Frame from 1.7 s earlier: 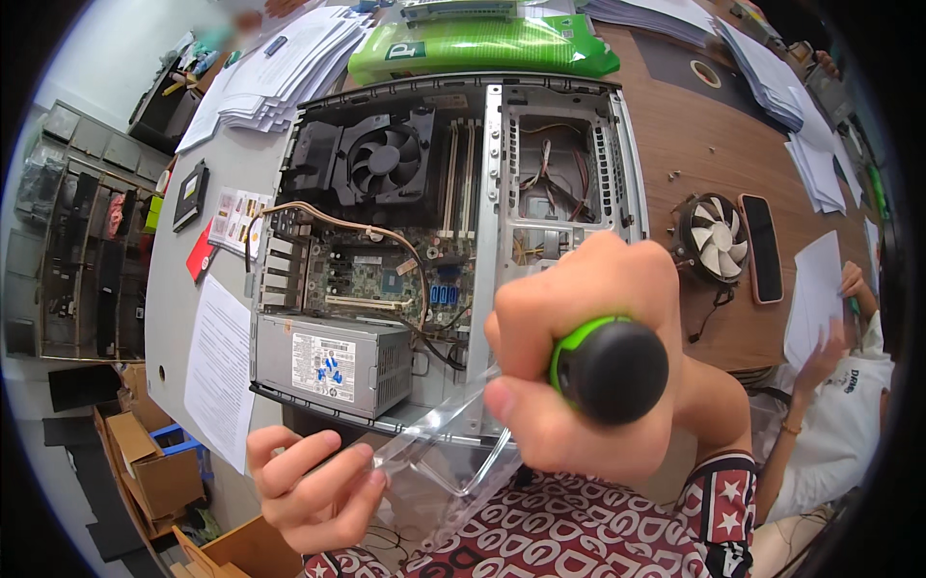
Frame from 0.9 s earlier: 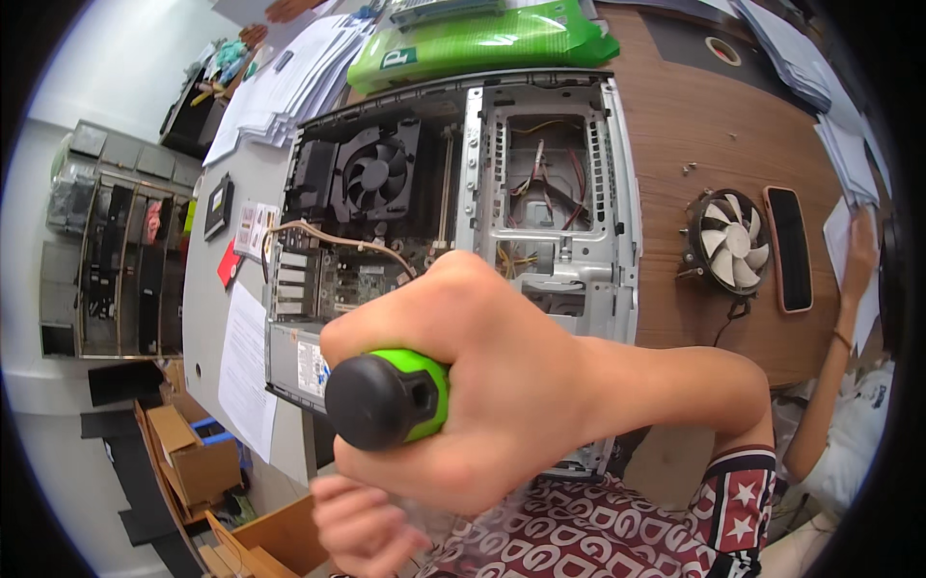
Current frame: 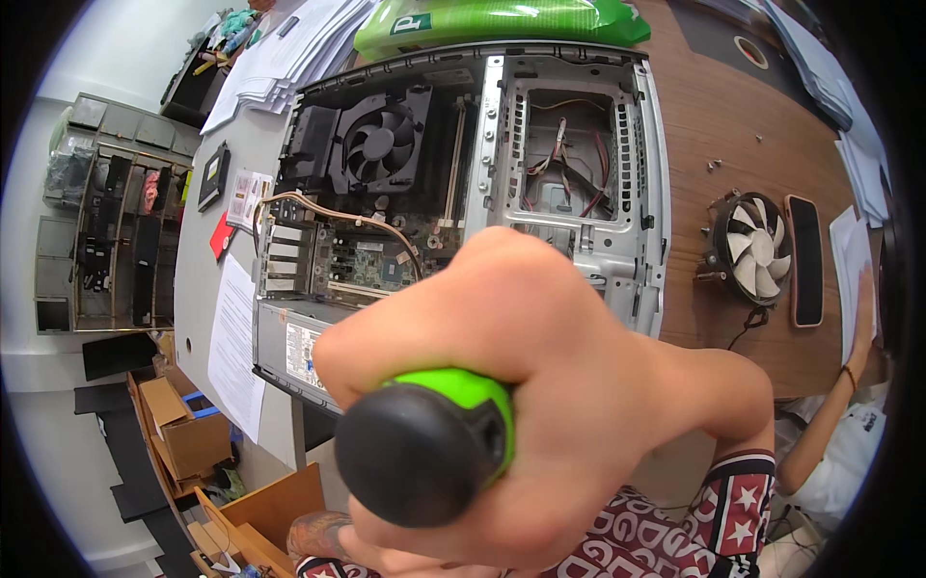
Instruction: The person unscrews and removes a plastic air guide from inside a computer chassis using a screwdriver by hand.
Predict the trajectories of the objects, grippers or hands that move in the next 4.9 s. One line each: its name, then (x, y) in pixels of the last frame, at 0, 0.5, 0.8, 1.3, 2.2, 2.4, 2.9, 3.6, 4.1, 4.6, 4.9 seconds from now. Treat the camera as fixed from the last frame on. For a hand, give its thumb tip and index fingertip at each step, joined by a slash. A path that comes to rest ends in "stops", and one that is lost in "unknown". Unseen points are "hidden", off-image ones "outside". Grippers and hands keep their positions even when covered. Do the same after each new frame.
green and black handled screwdriver: (424, 445) (478, 438) (512, 434) (433, 471) (557, 463) (767, 556) (621, 395) (607, 449) (584, 464) (618, 442) (637, 431)
clear plastic tray (air guide): hidden hidden hidden hidden (419, 467) (474, 415) (466, 412) (458, 422) (457, 423) (495, 392) (514, 371)
left hand: (510, 541)/(530, 550) (442, 530)/(434, 517) (486, 560)/(508, 536) (395, 515)/(405, 510) (375, 496)/(389, 494) (395, 503)/(404, 493) (397, 491)/(405, 490) (403, 490)/(408, 489) (404, 495)/(406, 492) (477, 560)/(513, 488) (464, 471)/(507, 396)
right hand: (410, 496)/(494, 459) (404, 448)/(471, 424) (402, 457)/(473, 427) (377, 453)/(446, 429) (400, 486)/(475, 445) outside/(634, 559) (471, 449)/(561, 427) (474, 472)/(568, 450) (461, 469)/(548, 450) (481, 459)/(552, 442) (491, 454)/(557, 440)

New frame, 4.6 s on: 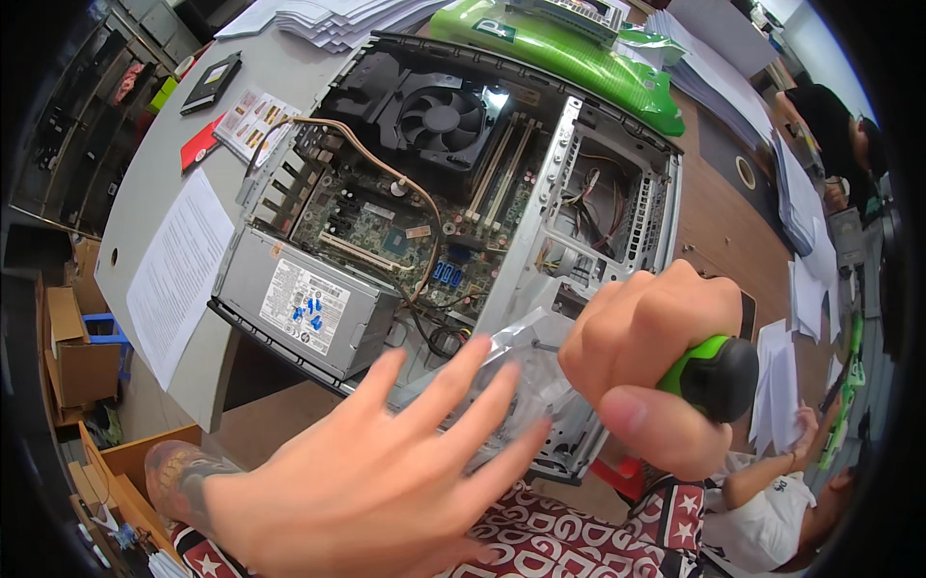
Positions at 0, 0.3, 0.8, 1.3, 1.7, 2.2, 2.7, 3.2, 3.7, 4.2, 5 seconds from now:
green and black handled screwdriver: (706, 376) (704, 377) (741, 383) (768, 398) (730, 389) (669, 405) (716, 425) (684, 391) (657, 387) (637, 330) (694, 381)
clear plastic tray (air guide): (506, 379) (520, 363) (526, 361) (527, 356) (526, 358) (502, 353) (517, 342) (495, 350) (325, 423) (335, 434) (499, 365)
left hand: (474, 548)/(516, 471) (450, 457)/(513, 384) (478, 466)/(476, 438) (486, 461)/(517, 393) (490, 454)/(505, 402) (493, 450)/(487, 420) (495, 444)/(492, 412) (484, 461)/(507, 407) (484, 452)/(490, 419) (490, 441)/(503, 401) (492, 438)/(492, 404)
right hand: (604, 404)/(634, 396) (600, 404)/(633, 398) (641, 424)/(668, 413) (675, 447)/(687, 431) (620, 422)/(649, 411) (592, 439)/(623, 418) (596, 441)/(638, 425) (577, 430)/(622, 411) (540, 411)/(589, 393) (572, 384)/(615, 371) (586, 400)/(621, 396)

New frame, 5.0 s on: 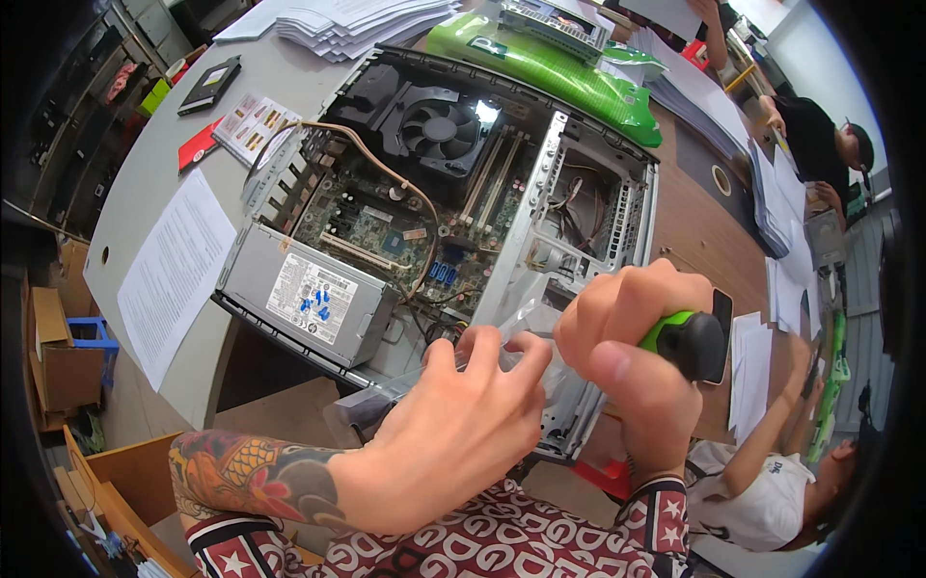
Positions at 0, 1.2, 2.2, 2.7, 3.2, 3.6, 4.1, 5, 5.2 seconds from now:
green and black handled screwdriver: (681, 342) (624, 399) (668, 342) (699, 376) (741, 383) (693, 343) (771, 265) (668, 214) (673, 227)
clear plastic tray (air guide): (499, 354) (356, 403) (495, 338) (494, 335) (506, 337) (501, 335) (486, 97) (485, 139) (474, 135)
left hand: (494, 423)/(493, 391) (489, 428)/(488, 408) (492, 420)/(509, 370) (497, 424)/(498, 384) (502, 418)/(502, 386) (494, 417)/(511, 380) (509, 15)/outside (484, 61)/(490, 72) (464, 68)/(480, 69)
right hand: (592, 361)/(620, 363) (557, 402)/(595, 401) (581, 361)/(615, 359) (597, 381)/(629, 381) (636, 393)/(657, 389) (640, 366)/(658, 368) (831, 302)/(801, 267) (694, 234)/(684, 217) (693, 239)/(685, 223)

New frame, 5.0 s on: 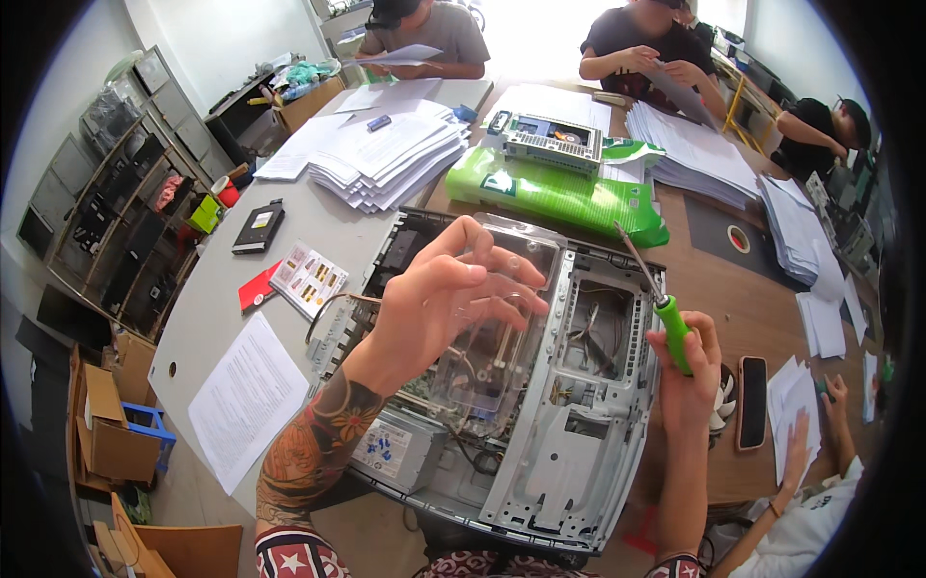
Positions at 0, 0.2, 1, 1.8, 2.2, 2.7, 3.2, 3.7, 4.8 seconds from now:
green and black handled screwdriver: (670, 321) (676, 331) (679, 330) (673, 335) (670, 333) (672, 335) (654, 338) (613, 361) (593, 368)
clear plastic tray (air guide): (485, 329) (477, 327) (464, 309) (457, 317) (448, 320) (466, 304) (466, 299) (429, 257) (466, 283)
left hand: (473, 266)/(483, 266) (459, 274)/(475, 264) (468, 260)/(466, 247) (474, 270)/(485, 249) (469, 271)/(479, 243) (488, 275)/(497, 282) (483, 280)/(494, 279) (441, 258)/(452, 245) (444, 260)/(454, 231)
right hand: (695, 333)/(687, 317) (695, 338)/(687, 323) (702, 340)/(693, 326) (692, 343)/(687, 330) (688, 341)/(683, 330) (690, 345)/(687, 331) (665, 351)/(673, 330) (612, 384)/(615, 346) (586, 398)/(604, 350)

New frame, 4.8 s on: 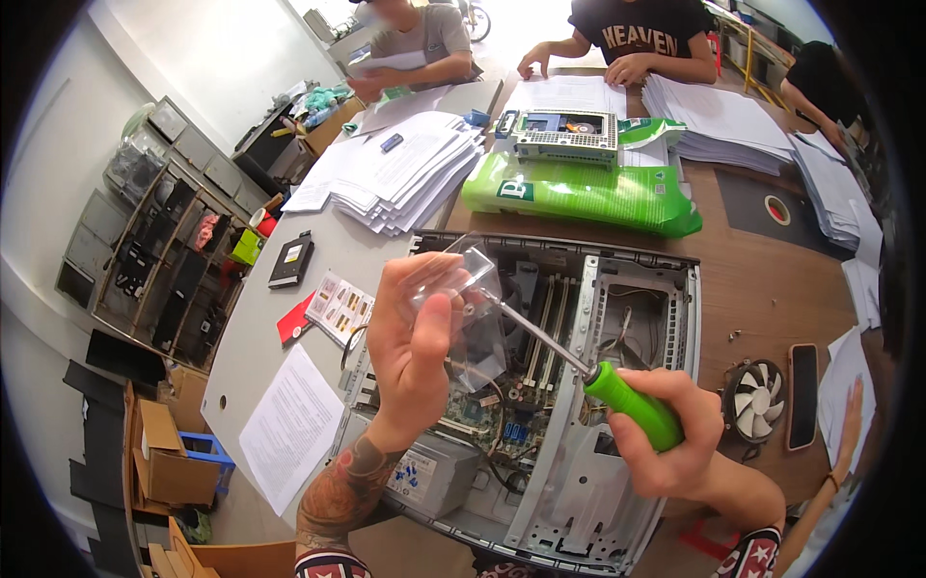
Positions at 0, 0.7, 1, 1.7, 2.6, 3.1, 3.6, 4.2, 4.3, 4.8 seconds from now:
green and black handled screwdriver: (615, 392) (613, 402) (605, 393) (604, 408) (617, 395) (623, 381) (630, 348) (656, 313) (659, 308) (700, 277)
clear plastic tray (air guide): (467, 315) (471, 301) (467, 296) (467, 306) (461, 301) (435, 300) (418, 324) (556, 380) (572, 352) (623, 337)
left hand: (438, 296)/(451, 261) (465, 317)/(454, 268) (468, 304)/(456, 267) (473, 317)/(452, 279) (471, 306)/(451, 277) (457, 302)/(427, 261) (451, 315)/(424, 295) (584, 444)/(611, 455) (591, 432)/(611, 445) (609, 429)/(657, 409)
right hand: (610, 423)/(626, 372) (607, 429)/(628, 385) (606, 416)/(621, 380) (597, 426)/(615, 391) (614, 415)/(623, 380) (620, 404)/(631, 370) (632, 375)/(640, 343) (656, 345)/(658, 310) (661, 337)/(660, 307) (687, 302)/(703, 273)

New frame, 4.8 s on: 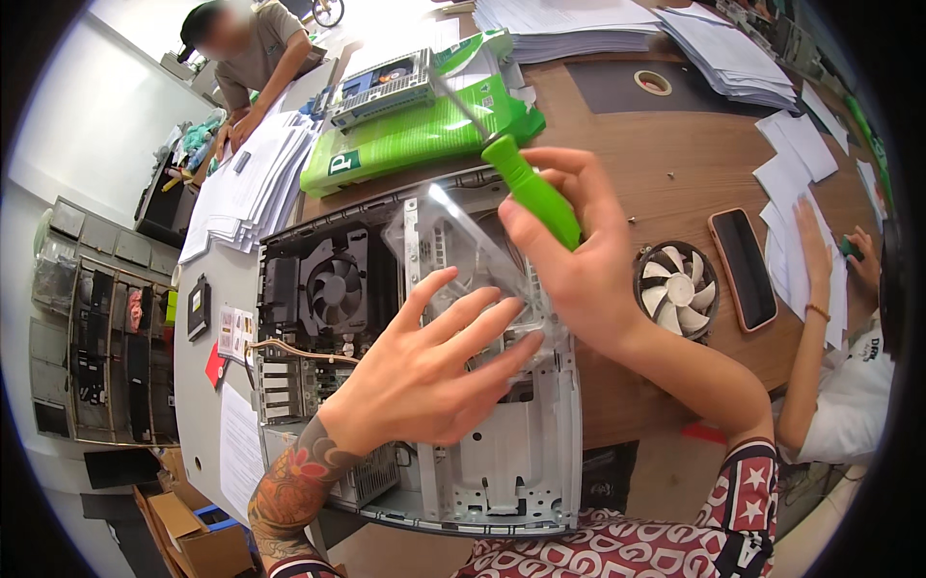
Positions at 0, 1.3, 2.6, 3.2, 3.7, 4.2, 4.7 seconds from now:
green and black handled screwdriver: (521, 178) (491, 212) (496, 207) (508, 204) (472, 275) (460, 296) (463, 293)
clear plastic tray (air guide): (463, 275) (508, 308) (500, 300) (503, 296) (281, 196) (328, 186) (288, 186)
left hand: (488, 377)/(533, 342) (438, 391)/(511, 363) (472, 390)/(496, 382) (480, 398)/(498, 381) (212, 247)/(214, 233) (250, 250)/(258, 238) (252, 257)/(249, 236)
right hand: (512, 212)/(526, 172) (499, 250)/(500, 196) (499, 245)/(511, 189) (504, 242)/(519, 193) (484, 311)/(489, 257) (476, 331)/(470, 284) (475, 320)/(472, 283)

